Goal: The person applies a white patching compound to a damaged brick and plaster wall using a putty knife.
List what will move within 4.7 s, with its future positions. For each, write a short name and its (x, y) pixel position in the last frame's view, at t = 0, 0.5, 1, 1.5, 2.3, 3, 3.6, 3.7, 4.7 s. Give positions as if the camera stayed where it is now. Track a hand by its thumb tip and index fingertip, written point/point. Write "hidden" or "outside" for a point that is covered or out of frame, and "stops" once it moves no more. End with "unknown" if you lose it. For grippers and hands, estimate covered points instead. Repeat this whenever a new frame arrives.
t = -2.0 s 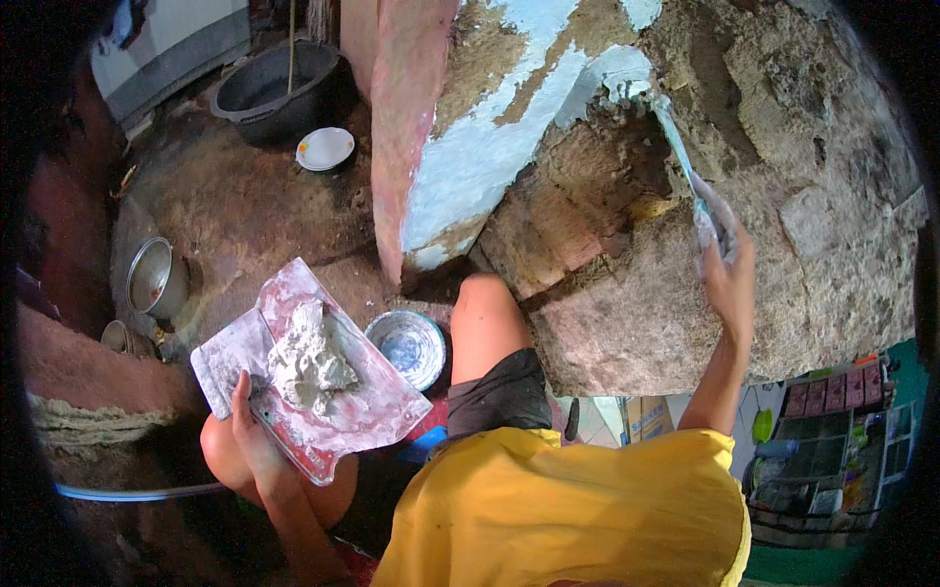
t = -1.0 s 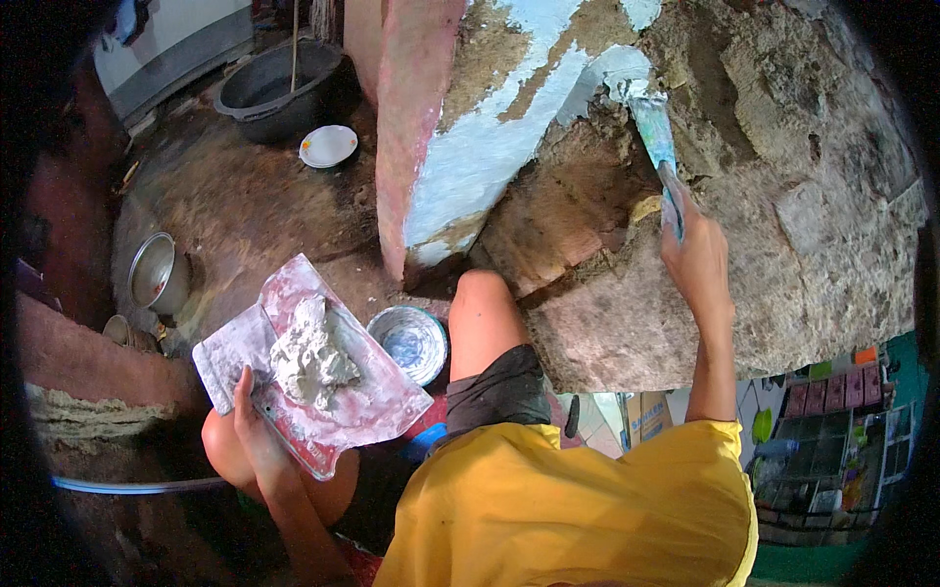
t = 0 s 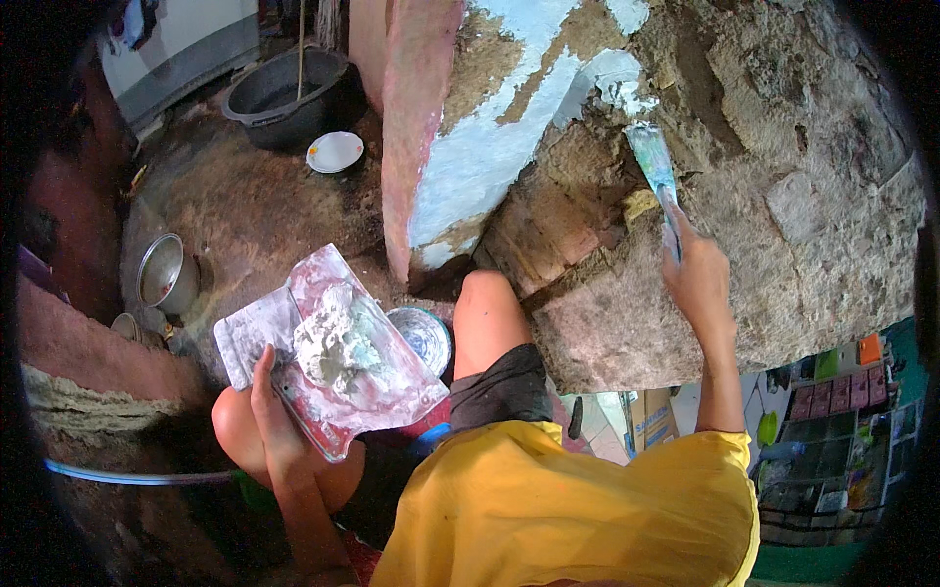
teal putty knife: (662, 185) (703, 186) (668, 198) (427, 290) (449, 285) (561, 288) (532, 265) (532, 265) (435, 228)
pink and white flat palette with putty: (331, 351) (341, 347) (339, 342) (343, 354) (285, 340) (279, 363) (318, 350) stops
left hand: (269, 350)/(293, 334) (274, 336)/(299, 325) (272, 342)/(299, 323) (269, 347)/(296, 327) (232, 370)/(242, 355) (226, 380)/(239, 368) (262, 352)/(272, 341) stops
right hand: (668, 242)/(675, 202) (727, 238)/(726, 199) (687, 245)/(673, 205) (467, 310)/(450, 290) (493, 308)/(476, 288) (552, 317)/(559, 302) (526, 295)/(534, 287) (525, 293)/(530, 286) (445, 278)/(426, 265)

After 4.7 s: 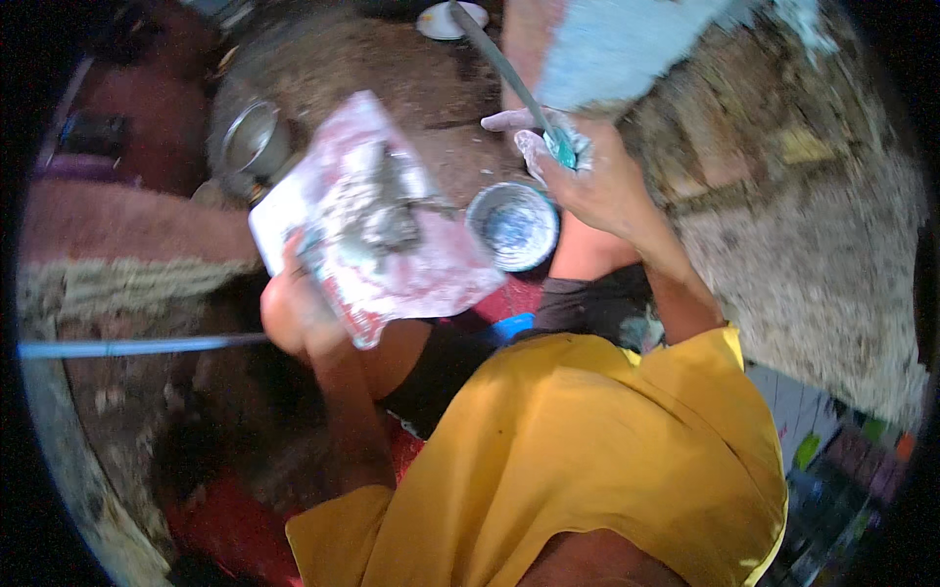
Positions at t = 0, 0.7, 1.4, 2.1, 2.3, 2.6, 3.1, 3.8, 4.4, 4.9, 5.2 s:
teal putty knife: (517, 88) (485, 259) (570, 262) (554, 254) (567, 263) (600, 229) (557, 242) (560, 225) (527, 214) (548, 207) (515, 231)
pink and white flat palette with putty: (372, 223) (275, 239) (393, 218) (444, 249) (445, 253) (450, 261) (452, 276) (445, 267) (448, 267) stops
left hand: (295, 227)/(319, 215) (240, 258)/(252, 242) (316, 244)/(355, 205) (368, 241)/(406, 221) (370, 240)/(403, 223) (382, 228)/(408, 216) stops
right hand: (525, 155)/(502, 135) (518, 283)/(515, 251) (625, 314)/(609, 278) (595, 294)/(583, 267) (606, 293)/(591, 260) (645, 260)/(628, 222) (603, 254)/(580, 224) (590, 249)/(574, 214) (599, 243)/(553, 218) (593, 231)/(571, 206) (592, 245)/(554, 225)

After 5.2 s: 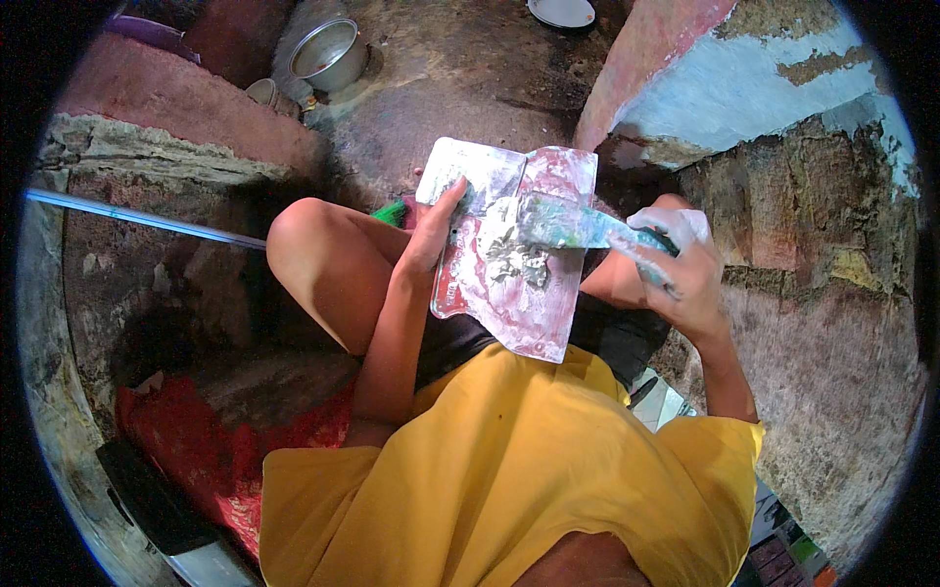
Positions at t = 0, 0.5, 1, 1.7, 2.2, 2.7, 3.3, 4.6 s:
teal putty knife: (587, 229) (617, 211) (595, 220) (636, 206) (601, 231) (600, 226) (616, 199) (614, 219)
pink and white flat palette with putty: (511, 245) (508, 244) (510, 243) (504, 240) (501, 238) (501, 235) (509, 245) (495, 217)
left hand: (462, 182)/(479, 179) (459, 184)/(476, 177) (467, 180)/(479, 183) (471, 186)/(476, 180) (463, 180)/(476, 184) (464, 181)/(476, 187) (466, 188)/(464, 186) (440, 188)/(474, 184)
right hand: (647, 264)/(625, 237) (671, 242)/(645, 218) (651, 250)/(630, 221) (685, 238)/(669, 204) (652, 255)/(633, 231) (635, 246)/(615, 227) (656, 199)/(637, 184) (648, 260)/(637, 229)

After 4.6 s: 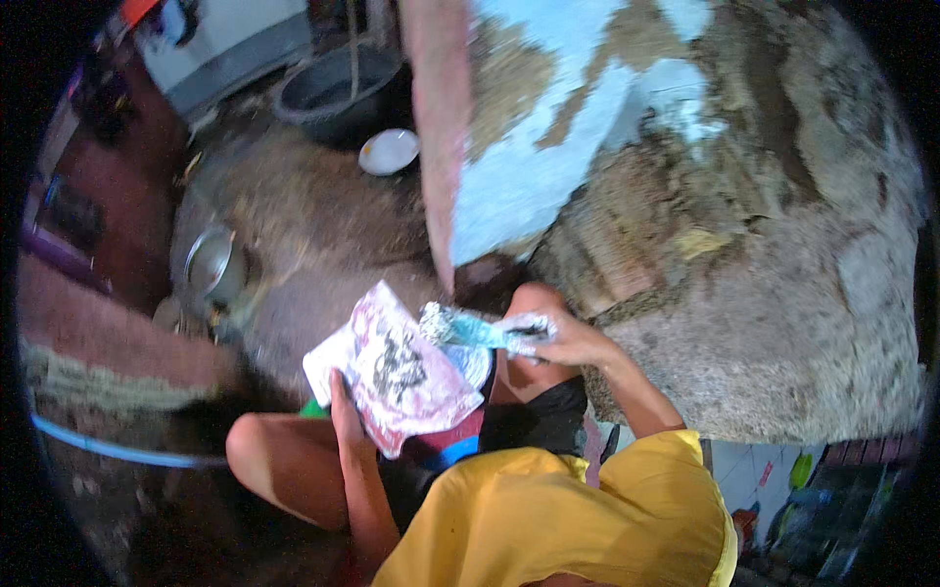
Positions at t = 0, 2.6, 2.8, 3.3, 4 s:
teal putty knife: (482, 333) (729, 143) (724, 145) (722, 158) (723, 165)
right hand: (524, 352)/(506, 330) (739, 221)/(738, 188) (735, 224)/(734, 189) (730, 243)/(731, 194) (731, 249)/(732, 207)

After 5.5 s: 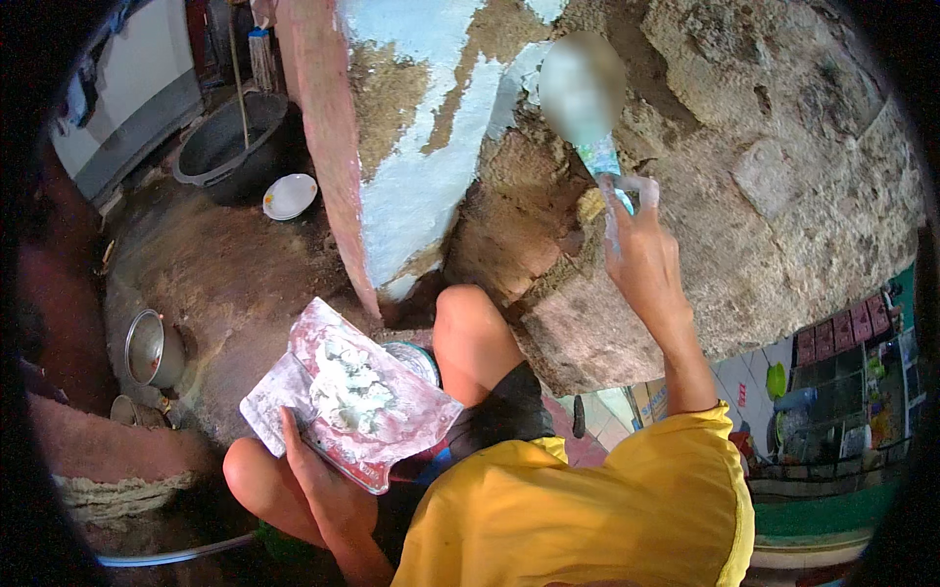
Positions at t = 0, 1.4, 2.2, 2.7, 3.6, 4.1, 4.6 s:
teal putty knife: (602, 161) (539, 304) (449, 339) (445, 356) (491, 357) (464, 362) (459, 368)
pink and white flat palette with putty: (348, 395) (354, 393) (360, 392) (335, 390) (326, 393) (354, 403) (403, 433)
left hand: (286, 408)/(316, 386) (291, 398)/(313, 379) (296, 400)/(314, 371) (274, 414)/(290, 387) (280, 418)/(290, 390) (304, 414)/(318, 387) (336, 420)/(348, 415)
right hand: (619, 227)/(611, 182) (577, 330)/(552, 297) (483, 345)/(459, 335) (477, 365)/(458, 357) (524, 354)/(487, 338) (502, 354)/(472, 347) (487, 350)/(463, 349)

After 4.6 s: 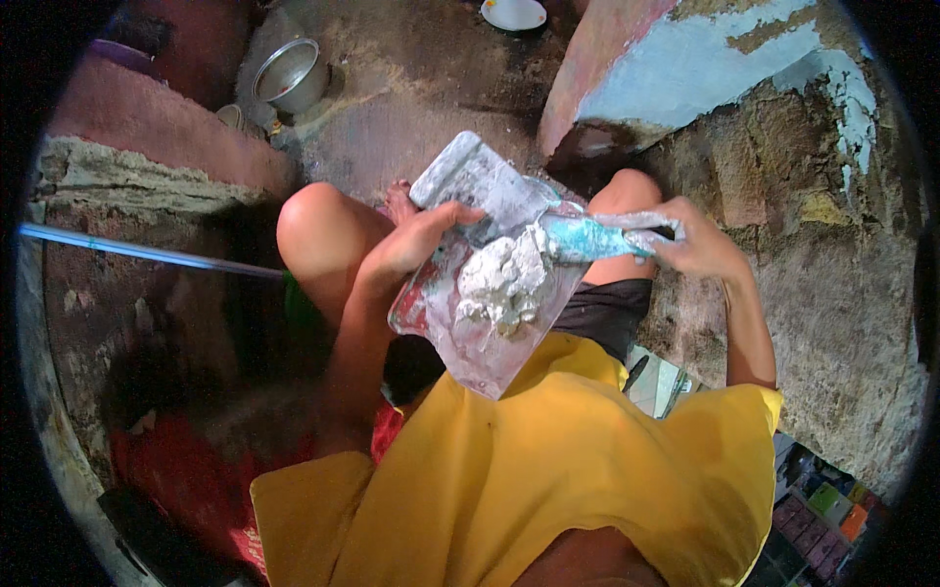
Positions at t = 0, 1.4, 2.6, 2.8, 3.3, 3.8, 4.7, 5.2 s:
teal putty knife: (602, 239) (742, 188) (868, 166) (867, 166) (870, 199) (890, 151) (890, 146) (894, 166)
pink and white flat palette with putty: (491, 264) (483, 221) (493, 226) (496, 224) stops
left hand: (434, 206)/(450, 211) (420, 181)/(433, 178) (436, 184)/(449, 182) (441, 184)/(455, 180) (440, 184)/(453, 183) (448, 181)/(466, 178) (443, 179)/(460, 177) (448, 176)/(468, 180)
right hand: (643, 244)/(621, 224) (752, 271)/(748, 189) (858, 242)/(870, 188) (858, 249)/(870, 194) (855, 277)/(869, 223) (888, 246)/(896, 179) (882, 225)/(893, 172) (897, 230)/(899, 185)

